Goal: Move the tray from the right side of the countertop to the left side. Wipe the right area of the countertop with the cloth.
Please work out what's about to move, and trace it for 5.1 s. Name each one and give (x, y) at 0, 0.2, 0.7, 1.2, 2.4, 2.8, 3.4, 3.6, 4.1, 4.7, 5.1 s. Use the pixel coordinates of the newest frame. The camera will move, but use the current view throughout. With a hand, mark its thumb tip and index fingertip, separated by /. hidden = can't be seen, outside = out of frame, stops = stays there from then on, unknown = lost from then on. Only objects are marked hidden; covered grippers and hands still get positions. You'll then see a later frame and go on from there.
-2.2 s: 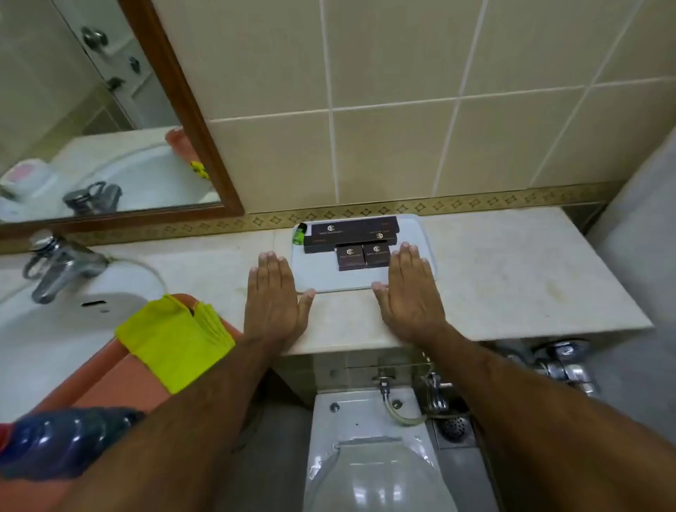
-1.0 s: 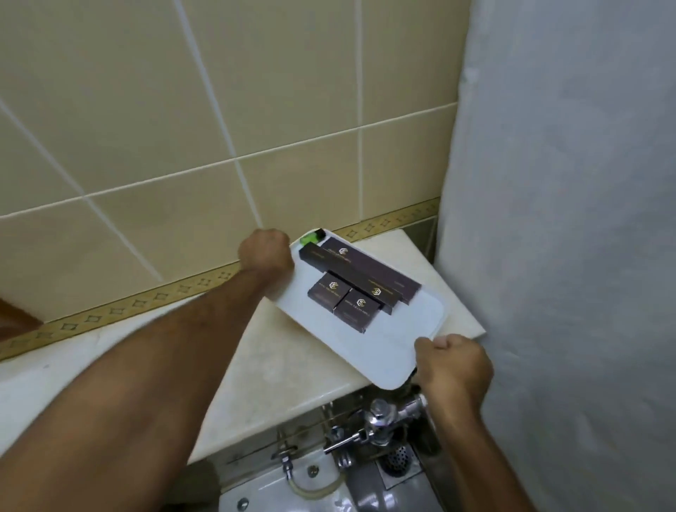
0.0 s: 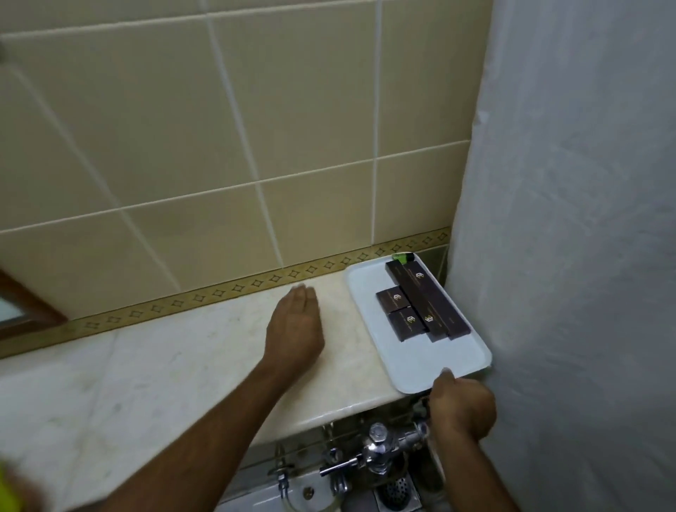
yellow cleaning cloth: (6, 494) (6, 494) outside outside (16, 348) (99, 415) (109, 419) (126, 374) (173, 369) (218, 362) (223, 386)
left hand: (312, 315)/(307, 290) (191, 380)/(172, 358) outside outside outside/(22, 328) (1, 464)/outside outside outside outside (142, 391)/(128, 361) (137, 390)/(131, 362)
right hand: (448, 370)/(448, 388) (364, 358)/(385, 360) outside outside/(2, 464) outside (70, 430)/(83, 412) (56, 428)/(63, 397) (71, 381)/(91, 348) (130, 375)/(150, 342) (180, 360)/(198, 329) (177, 388)/(197, 352)

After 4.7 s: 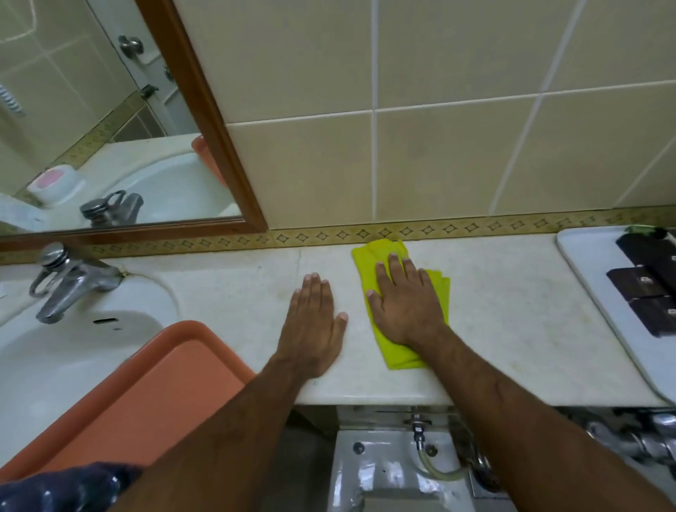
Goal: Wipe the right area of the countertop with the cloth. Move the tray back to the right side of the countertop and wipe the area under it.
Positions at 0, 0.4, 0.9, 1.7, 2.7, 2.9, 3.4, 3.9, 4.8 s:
white tray with toiletries: (637, 301) (637, 301) (637, 301) (637, 301) (637, 301) (637, 301) (637, 301) (637, 301) outside
yellow cleaning cloth: (401, 304) (412, 330) (519, 308) (415, 355) (394, 338) (459, 330) (538, 334) (574, 354) (574, 354)
left hand: (339, 314)/(322, 281) (339, 312)/(323, 283) (344, 315)/(328, 282) (341, 314)/(324, 282) (338, 313)/(323, 283) (339, 314)/(324, 281) (344, 315)/(328, 281) (394, 294)/(364, 262) (584, 236)/(570, 237)
right hand: (372, 293)/(384, 266) (375, 320)/(387, 289) (491, 297)/(500, 269) (400, 373)/(402, 333) (369, 337)/(372, 303) (437, 323)/(443, 288) (514, 324)/(520, 293) outside outside

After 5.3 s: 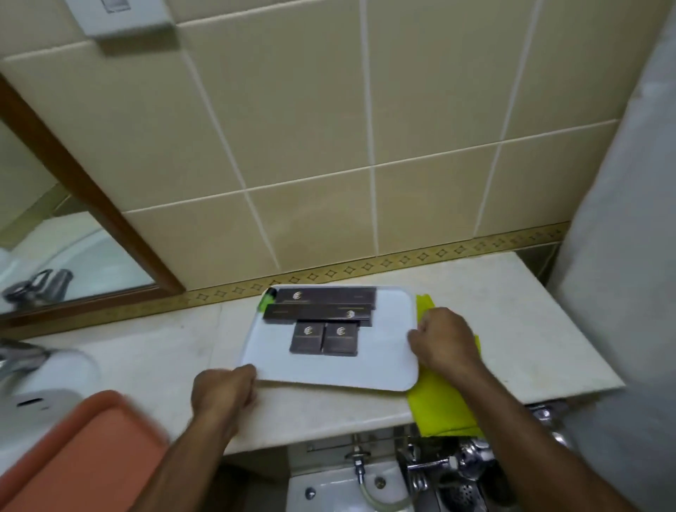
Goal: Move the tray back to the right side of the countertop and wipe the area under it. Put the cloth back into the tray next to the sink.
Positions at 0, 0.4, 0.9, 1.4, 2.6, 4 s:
white tray with toiletries: (332, 337) (305, 326) stops
yellow cleaning cloth: (444, 380) (444, 380) (434, 358) (458, 303) (424, 381) (232, 486)
left hand: (252, 373)/(252, 386) (237, 378)/(238, 384) (338, 340)/(327, 317) (381, 329)/(370, 301) (345, 343)/(337, 335) (233, 435)/(255, 439)
right hand: (415, 334)/(423, 342) (377, 311)/(381, 306) (394, 355)/(402, 330) (426, 300)/(426, 284) (383, 394)/(405, 353) (226, 479)/(243, 444)

